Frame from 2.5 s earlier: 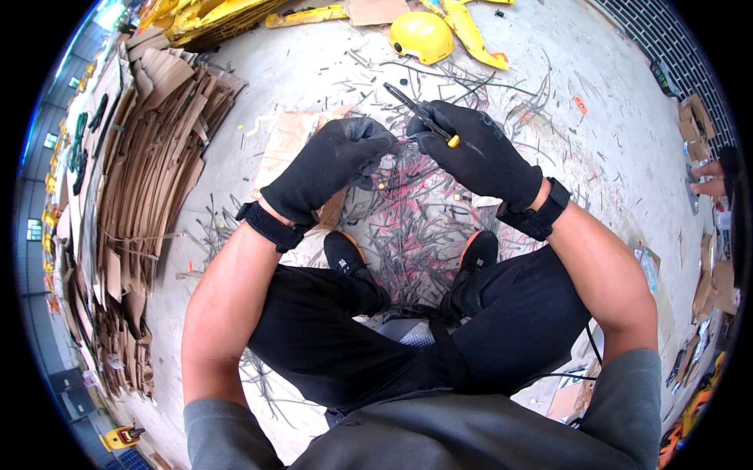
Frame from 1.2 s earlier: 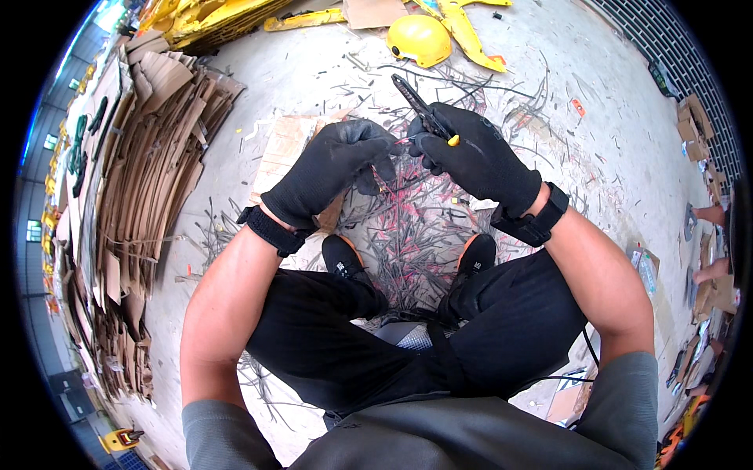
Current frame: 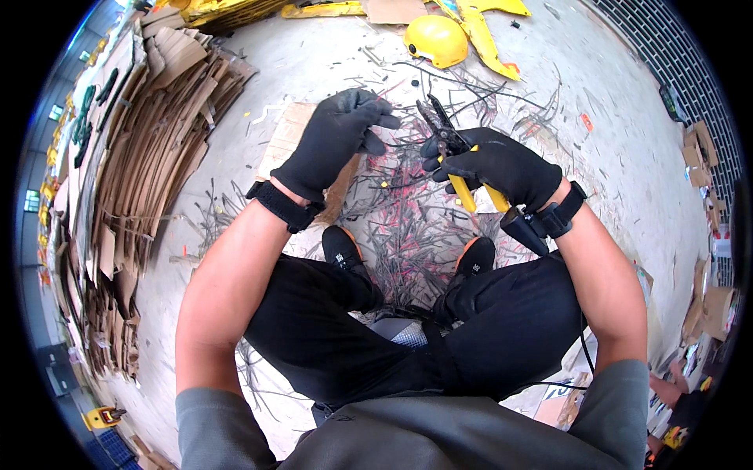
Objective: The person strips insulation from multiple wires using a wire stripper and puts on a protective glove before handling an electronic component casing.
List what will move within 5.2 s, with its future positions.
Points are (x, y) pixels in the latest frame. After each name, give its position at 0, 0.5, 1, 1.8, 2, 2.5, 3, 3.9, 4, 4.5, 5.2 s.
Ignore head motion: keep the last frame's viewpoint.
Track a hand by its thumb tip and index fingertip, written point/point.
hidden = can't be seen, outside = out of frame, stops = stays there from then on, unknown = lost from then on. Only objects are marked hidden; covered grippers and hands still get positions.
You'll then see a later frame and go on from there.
yellow-handled wire stripper: (451, 143) (445, 153) (450, 145) (452, 146) (453, 146) (449, 146) (446, 149) (443, 148) (443, 148) (441, 149) (507, 112)
thin insulated wire: (386, 96) (416, 109) (412, 106) (418, 111) (416, 111) (419, 122) (428, 139) (425, 138) (426, 138) (430, 140) (437, 140)
black work glove: (506, 167) (506, 173) (509, 170) (503, 174) (504, 175) (502, 176) (497, 177) (492, 177) (492, 177) (487, 176) (543, 143)
black work glove: (333, 139) (356, 148) (355, 150) (354, 148) (353, 148) (360, 156) (370, 163) (368, 163) stops
left hand: (377, 102)/(390, 111) (404, 114)/(417, 122) (406, 114)/(412, 126) (406, 118)/(416, 124) (406, 117)/(415, 125) (416, 131)/(421, 143) (426, 142)/(430, 155) (428, 144)/(432, 157) (428, 144)/(431, 157) (423, 146)/(424, 163) (425, 147)/(433, 159)
right hand: (447, 161)/(437, 165) (444, 173)/(435, 175) (453, 173)/(440, 170) (448, 168)/(442, 161) (448, 168)/(441, 164) (447, 169)/(440, 164) (439, 169)/(436, 166) (444, 171)/(436, 158) (445, 170)/(436, 158) (446, 161)/(442, 148) (496, 128)/(490, 124)

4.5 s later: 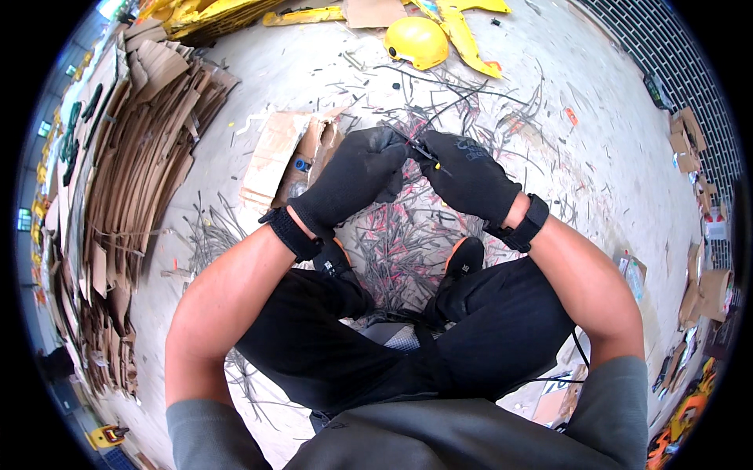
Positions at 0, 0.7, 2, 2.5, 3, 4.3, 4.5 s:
yellow-handled wire stripper: (422, 152) (493, 111) (444, 145) (437, 150) (428, 155) (430, 144) (448, 122)
black work glove: (471, 176) (526, 139) (496, 168) (492, 173) (485, 179) (481, 169) (496, 152)
right hand: (428, 163)/(423, 151) (478, 127)/(471, 124) (444, 164)/(435, 154) (438, 171)/(432, 159) (432, 175)/(425, 162) (433, 162)/(433, 150) (444, 142)/(443, 138)

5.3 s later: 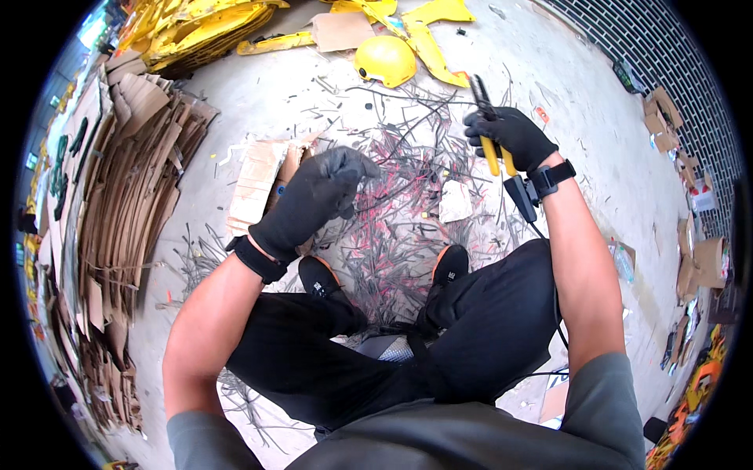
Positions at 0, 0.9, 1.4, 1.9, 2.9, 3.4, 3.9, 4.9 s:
yellow-handled wire stripper: (487, 113) (449, 160) (402, 198) stops
black work glove: (518, 136) (479, 152) (523, 116) (392, 86) (358, 152) (477, 150) (497, 131) (461, 115)
black work glove: (313, 197) (309, 211) (293, 177) (313, 99) (319, 82) (444, 72) (454, 138) (341, 126)
left hand: (368, 167)/(373, 175) (378, 204)/(376, 184) (361, 152)/(354, 130) (391, 72)/(396, 67) (398, 87)/(389, 100) (599, 175)/(584, 182) (644, 180)/(639, 195) (457, 98)/(482, 103)
right hand: (475, 123)/(468, 121) (449, 169)/(454, 164) (502, 82)/(476, 87) (450, 26)/(417, 50) (646, 221)/(630, 203) (546, 263)/(567, 201) (596, 215)/(592, 192) (497, 115)/(488, 106)

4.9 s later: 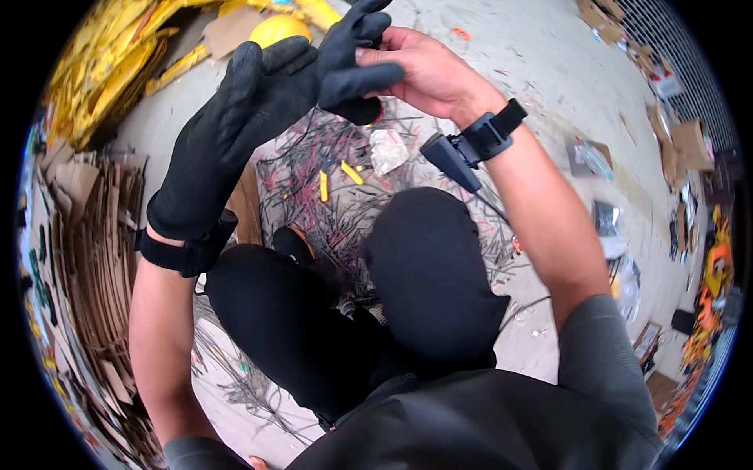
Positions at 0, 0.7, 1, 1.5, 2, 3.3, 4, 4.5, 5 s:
black work glove: (353, 65) (332, 136) (406, 210) (546, 300) (549, 302) (553, 267) (553, 267) hidden hidden
black work glove: (229, 129) (255, 171) (297, 263) (524, 285) (550, 303) (554, 267) (554, 267) hidden hidden
black oblong case: hidden hidden hidden hidden hidden (601, 170) (711, 114) hidden hidden
left hand: (254, 64)/(309, 48) (283, 85)/(292, 74) (374, 121)/(389, 131) (585, 94)/(557, 140) (590, 140)/(575, 117) (634, 123)/(622, 119) (707, 109)/(703, 116) unknown
right hand: (353, 50)/(341, 45) (313, 83)/(310, 82) (396, 155)/(394, 145) (594, 275)/(593, 274) (594, 295)/(597, 301) (595, 167)/(597, 166) (716, 119)/(714, 114) unknown

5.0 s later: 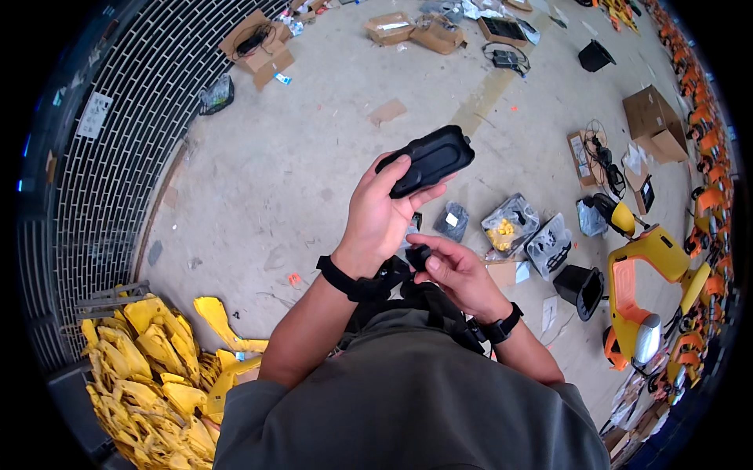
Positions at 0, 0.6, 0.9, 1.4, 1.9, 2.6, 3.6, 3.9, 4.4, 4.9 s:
black oblong case: (426, 161) (429, 149) (426, 149) (427, 150) (413, 135) (423, 94) (451, 68) (457, 104) (464, 148) (464, 181)
left hand: (402, 158)/(424, 148) (406, 148)/(431, 139) (403, 147)/(428, 139) (404, 150)/(429, 142) (389, 140)/(411, 125) (399, 100)/(419, 84) (439, 60)/(438, 60) (446, 92)/(454, 97) (460, 136)/(471, 146) (462, 181)/(476, 188)
right hand: (427, 259)/(412, 235) (427, 267)/(416, 235) (433, 264)/(422, 231) (434, 253)/(421, 238) (422, 288)/(418, 252) (435, 261)/(437, 218) (471, 121)/(483, 107) (431, 107)/(449, 93) (484, 153)/(506, 154) (463, 199)/(480, 182)

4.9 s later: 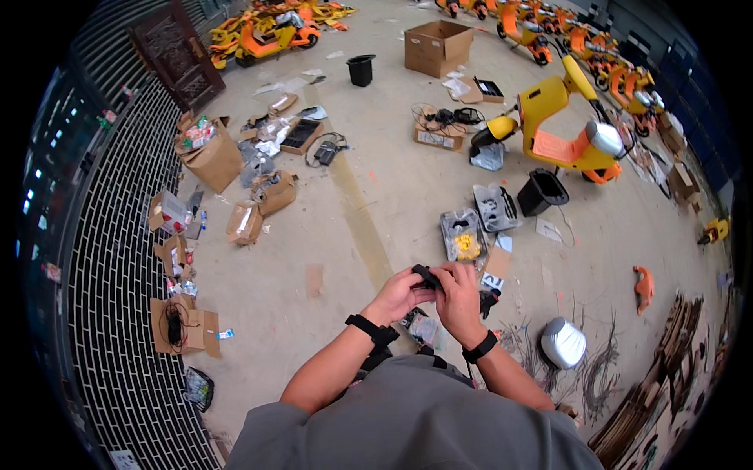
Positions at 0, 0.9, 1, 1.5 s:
black oblong case: (426, 278) (488, 252) (490, 253) (478, 252)
small black cap: hidden (446, 299) (460, 305) (471, 312)
left hand: (423, 278)/(433, 269) (450, 300)/(455, 291) (457, 304)/(465, 296) (468, 310)/(476, 307)
right hand: (440, 289)/(436, 271) (503, 247)/(493, 248) (503, 248)/(493, 250) (490, 245)/(480, 249)

